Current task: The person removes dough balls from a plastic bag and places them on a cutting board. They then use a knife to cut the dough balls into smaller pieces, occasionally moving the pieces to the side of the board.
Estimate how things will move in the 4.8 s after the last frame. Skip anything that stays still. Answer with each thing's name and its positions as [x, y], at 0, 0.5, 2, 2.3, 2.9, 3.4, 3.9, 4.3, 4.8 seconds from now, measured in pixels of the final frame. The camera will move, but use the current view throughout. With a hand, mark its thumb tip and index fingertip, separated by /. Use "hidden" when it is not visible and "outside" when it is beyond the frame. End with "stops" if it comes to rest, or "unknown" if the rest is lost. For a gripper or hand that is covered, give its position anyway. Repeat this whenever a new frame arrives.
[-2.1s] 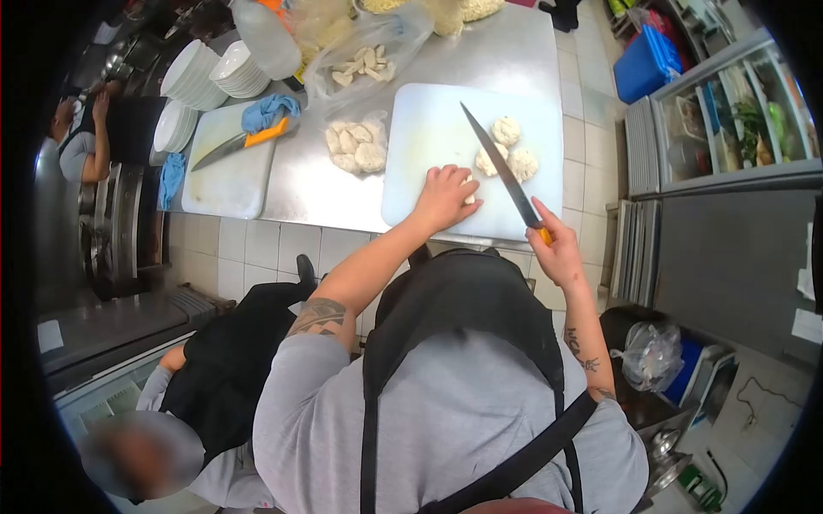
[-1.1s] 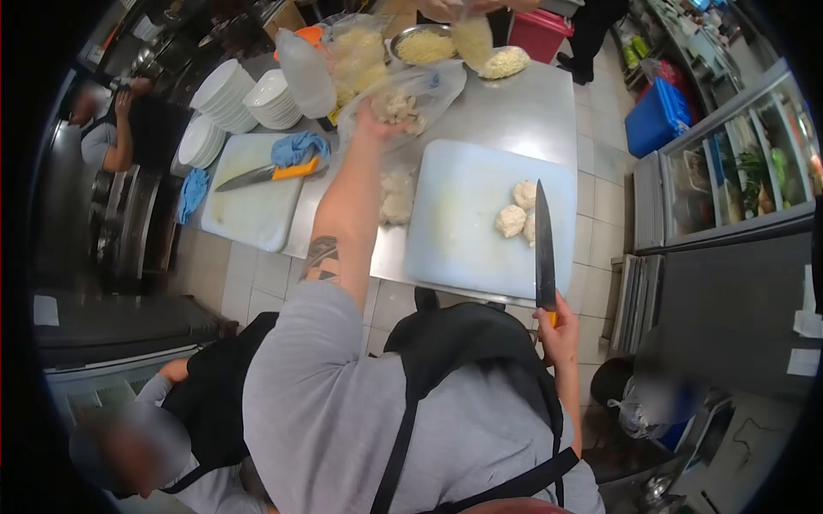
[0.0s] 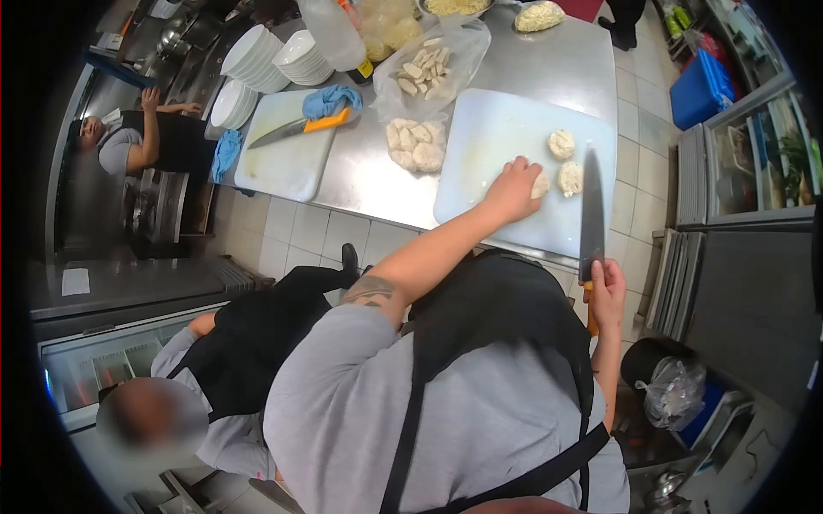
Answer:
long knife with orange handle: [592, 239] [579, 249] [570, 260] [560, 287] [556, 303] [563, 277] [562, 263] [558, 250] [542, 225]
white dough ball: [538, 185] [531, 194] [531, 194] [532, 195] [518, 197] stops
left hand: [537, 203]/[538, 170] [517, 173]/[513, 155] [469, 198]/[471, 186] [524, 202]/[535, 176] [510, 218]/[510, 190] [519, 214]/[516, 182] [522, 223]/[523, 186] [522, 226]/[522, 186] [519, 230]/[518, 191]
right hand: [596, 261]/[589, 268] [583, 283]/[592, 257] [574, 293]/[584, 267] [554, 308]/[569, 281] [552, 331]/[565, 300] [561, 305]/[574, 271] [565, 286]/[571, 253] [559, 276]/[565, 241] [540, 246]/[550, 212]

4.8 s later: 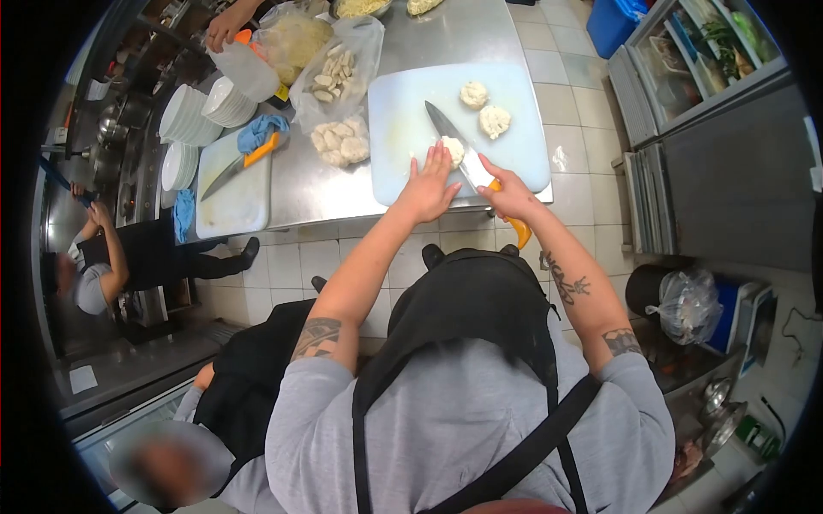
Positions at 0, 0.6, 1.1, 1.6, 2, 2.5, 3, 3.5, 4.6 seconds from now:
long knife with orange handle: [476, 171] [493, 203] [467, 190] [494, 169] [504, 178] [480, 176] [479, 172] [483, 177] [485, 159]
right hand: [480, 190]/[481, 156] [503, 223]/[497, 186] [490, 223]/[476, 185] [514, 204]/[509, 166] [519, 214]/[527, 186] [500, 220]/[502, 193] [501, 218]/[500, 188] [500, 213]/[500, 187] [509, 209]/[507, 174]

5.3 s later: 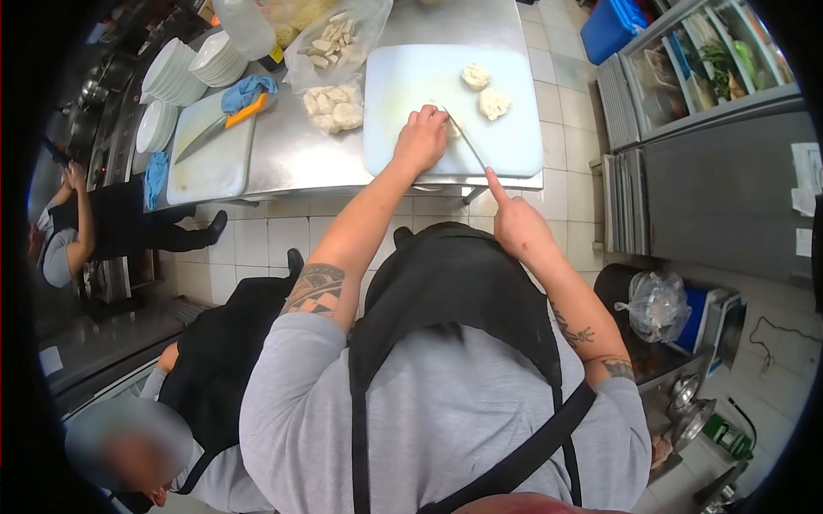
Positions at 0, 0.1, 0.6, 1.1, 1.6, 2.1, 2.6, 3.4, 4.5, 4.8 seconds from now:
long knife with orange handle: [476, 154] [474, 152] [481, 149] [472, 154] [488, 174] [470, 154] [468, 153] [466, 153] [529, 183] [549, 180]
white dough ball: [450, 130] [450, 131] [444, 127] [446, 132] [444, 130] [443, 131] [445, 129] [450, 128] [457, 123] [466, 121]
left hand: [443, 132]/[446, 119] [443, 131]/[446, 119] [438, 128]/[437, 118] [440, 132]/[441, 120] [439, 130]/[437, 119] [434, 130]/[435, 120] [435, 131]/[437, 120] [429, 134]/[431, 124] [458, 156]/[452, 119] [480, 127]/[468, 111]
right hand: [504, 218]/[492, 169] [504, 219]/[492, 169] [508, 201]/[494, 156] [505, 216]/[488, 166] [502, 195]/[490, 154] [504, 207]/[487, 165] [506, 207]/[482, 162] [502, 200]/[485, 162] [556, 223]/[554, 201] [551, 217]/[549, 210]

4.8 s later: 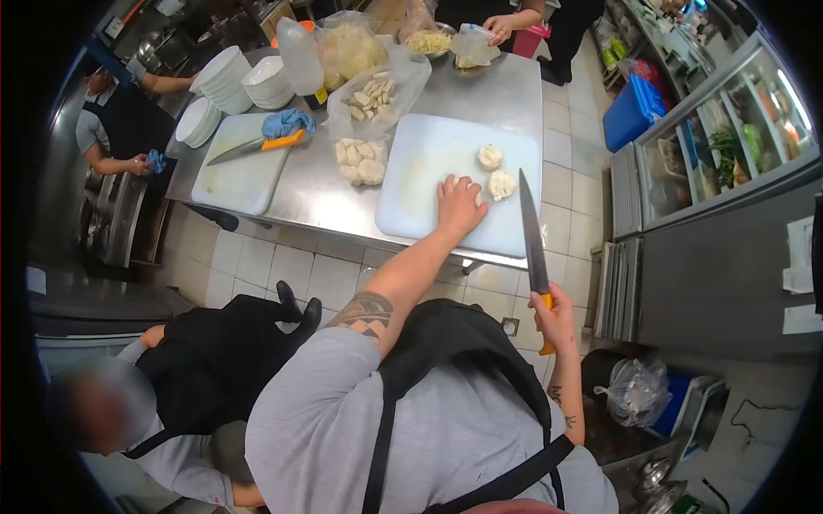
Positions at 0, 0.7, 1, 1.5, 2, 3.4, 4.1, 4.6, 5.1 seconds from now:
long knife with orange handle: [536, 262] [531, 257] [532, 256] [528, 260] [524, 257] [495, 267] [487, 253] [466, 225] [474, 243]
white dough ball: [473, 198] [445, 180] [422, 168] [371, 91] hidden hidden hidden hidden hidden
white dough ball: [490, 157] [490, 157] [490, 157] [490, 157] [490, 157] [451, 206] stops
left hand: [485, 205]/[477, 189] [446, 188]/[449, 175] [427, 168]/[427, 161] [388, 98]/[375, 91] [411, 151]/[412, 146] [443, 226]/[443, 194] [454, 229]/[447, 198] [449, 233]/[443, 202] unknown
right hand: [532, 296]/[532, 289] [528, 292]/[528, 285] [528, 290]/[527, 283] [521, 293]/[521, 286] [520, 290]/[520, 282] [495, 281]/[504, 254] [487, 262]/[491, 237] [462, 232]/[469, 207] [473, 252]/[476, 223]

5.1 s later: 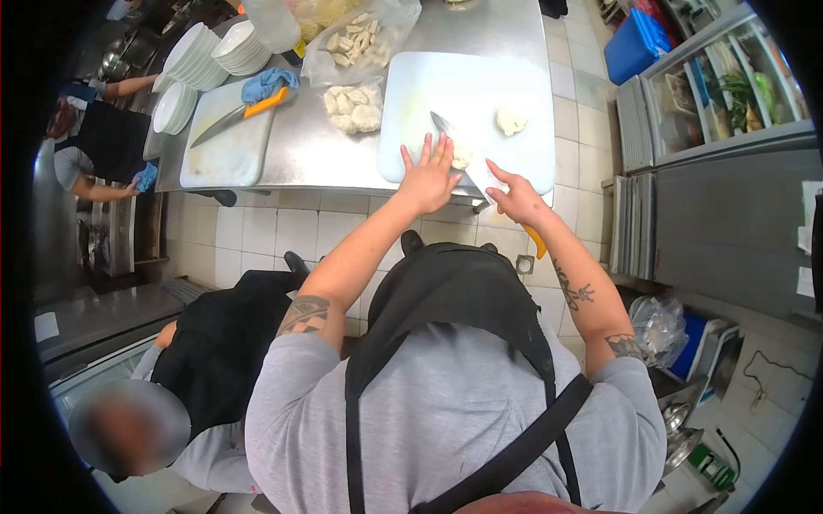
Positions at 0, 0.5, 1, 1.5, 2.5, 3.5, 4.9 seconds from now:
long knife with orange handle: [487, 182] [455, 158] [491, 150] [492, 161] [475, 154] [489, 172] [484, 178]
right hand: [487, 192]/[487, 161] [472, 186]/[465, 156] [503, 179]/[503, 144] [509, 197]/[508, 173] [498, 183]/[495, 168] [514, 231]/[504, 186] [514, 230]/[499, 189]

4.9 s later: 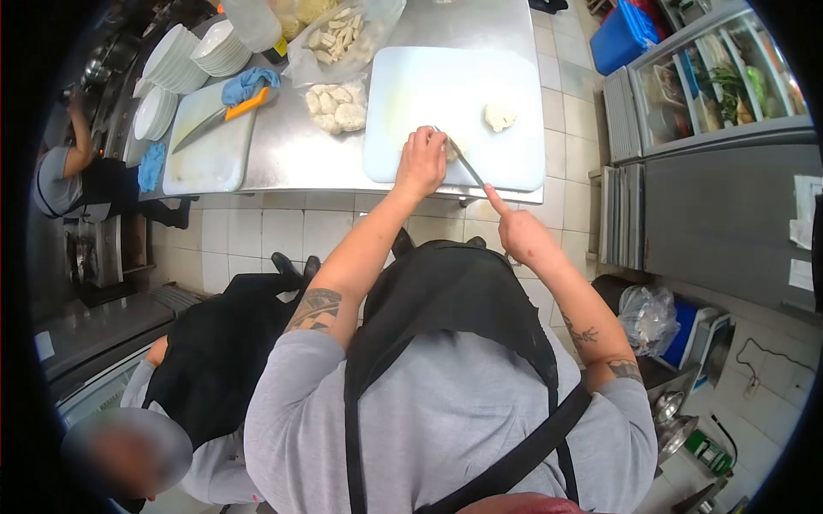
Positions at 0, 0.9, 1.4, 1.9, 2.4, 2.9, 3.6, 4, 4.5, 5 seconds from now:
long knife with orange handle: [475, 176] [473, 173] [487, 181] [470, 178] [484, 186] [506, 188] [543, 186] [540, 186] [538, 189] [533, 171]
white dough ball: [449, 149] [447, 148] [453, 147] [453, 145] [456, 145] [458, 143] [455, 131] [429, 115] [334, 26] hidden
left hand: [442, 150]/[445, 138] [437, 149]/[439, 140] [434, 152]/[437, 141] [432, 155]/[433, 144] [431, 164]/[440, 143] [427, 166]/[444, 141] [465, 141]/[466, 129] [432, 119]/[429, 107] [304, 20]/[319, 22] [434, 162]/[436, 153]
right hand: [506, 228]/[490, 187] [512, 230]/[494, 189] [515, 210]/[498, 175] [514, 229]/[494, 192] [516, 211]/[494, 181] [540, 217]/[537, 185] [546, 227]/[544, 217] [544, 225]/[542, 217] [539, 227]/[537, 222] [535, 211]/[533, 203]

